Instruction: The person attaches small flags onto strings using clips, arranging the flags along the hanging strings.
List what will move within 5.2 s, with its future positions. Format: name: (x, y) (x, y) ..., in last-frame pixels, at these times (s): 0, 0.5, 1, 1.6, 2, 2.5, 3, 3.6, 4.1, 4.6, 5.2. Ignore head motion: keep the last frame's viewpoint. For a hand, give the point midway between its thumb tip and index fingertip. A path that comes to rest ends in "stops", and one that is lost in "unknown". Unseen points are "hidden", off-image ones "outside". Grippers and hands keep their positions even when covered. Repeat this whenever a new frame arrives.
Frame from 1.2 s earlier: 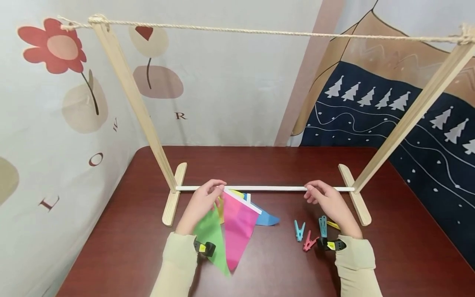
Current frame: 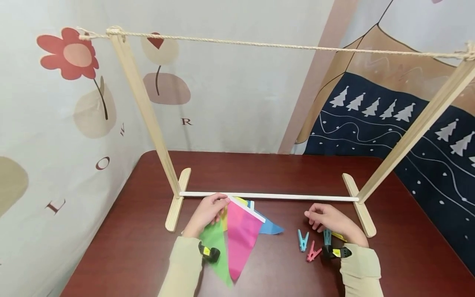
pink triangular flag: (242, 233) (239, 231) (234, 230) (231, 227) (234, 228) (235, 229) (234, 229) (234, 231) (232, 233) stops
light blue clothespin: (327, 238) (327, 238) (327, 238) (327, 238) (329, 236) (315, 227) (312, 225) (311, 227) (312, 215) stops
left hand: (223, 200) (219, 204) (211, 206) (207, 201) (208, 196) (209, 196) (212, 197) (214, 203) (210, 204) (207, 206) (207, 209)
right hand: (302, 218) (305, 218) (316, 216) (325, 224) (326, 226) (315, 221) (311, 217) (310, 222) (313, 217) stops

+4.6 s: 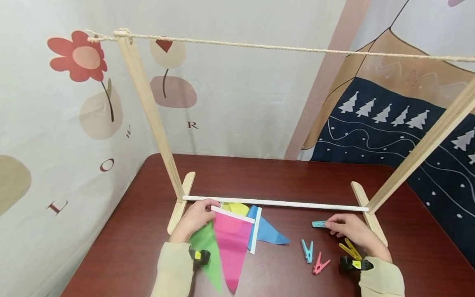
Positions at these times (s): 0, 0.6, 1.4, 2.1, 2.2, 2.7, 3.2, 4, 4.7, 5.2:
pink triangular flag: (232, 242) (234, 241) (229, 234) (219, 226) (216, 225) (203, 217) (195, 202) (195, 202) (190, 201) (189, 195)
light blue clothespin: (320, 224) (319, 225) (320, 219) (319, 221) (319, 221) (317, 221) (316, 221) (305, 218) (300, 208) (301, 200)
left hand: (210, 211) (210, 213) (202, 206) (190, 202) (187, 200) (176, 195) (167, 186) (171, 183) (168, 179) (166, 176)
right hand: (319, 226) (322, 228) (322, 222) (321, 221) (321, 220) (320, 221) (318, 222) (307, 221) (303, 211) (305, 202)

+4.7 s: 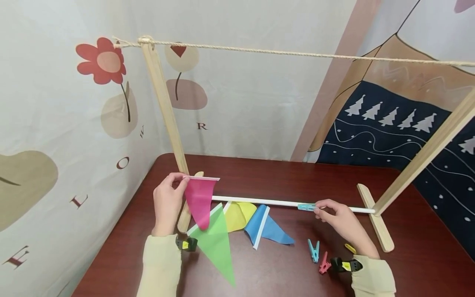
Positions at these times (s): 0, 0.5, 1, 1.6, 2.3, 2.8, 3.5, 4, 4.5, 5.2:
pink triangular flag: (200, 198) (200, 193) (199, 179) (198, 176) (202, 163) (211, 162) (215, 143) (210, 147) (210, 140) (209, 123)
light blue clothespin: (307, 207) (308, 199) (300, 191) (290, 183) (287, 167) (293, 153) (290, 135) (283, 131) (275, 123) (263, 109)
left hand: (180, 177) (179, 174) (178, 164) (172, 156) (168, 148) (168, 144) (163, 139) (164, 127) (157, 116) (152, 98)
right hand: (309, 210) (312, 201) (302, 193) (292, 185) (290, 170) (296, 154) (295, 138) (288, 133) (278, 119) (269, 114)

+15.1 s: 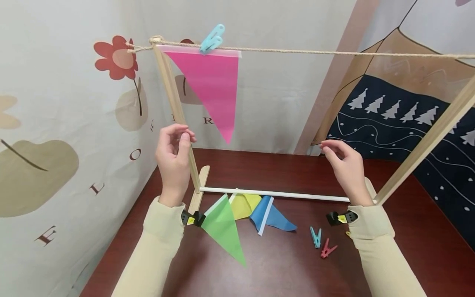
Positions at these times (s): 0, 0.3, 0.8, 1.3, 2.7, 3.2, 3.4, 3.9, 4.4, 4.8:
left hand: (179, 130) (180, 141) (170, 155) (171, 161) (200, 174) (210, 192) (210, 196) (208, 204) (204, 211) (206, 214)
right hand: (317, 146) (327, 156) (344, 172) (354, 184) (352, 205) (348, 208) (347, 210) (343, 219) (343, 225) (344, 227)

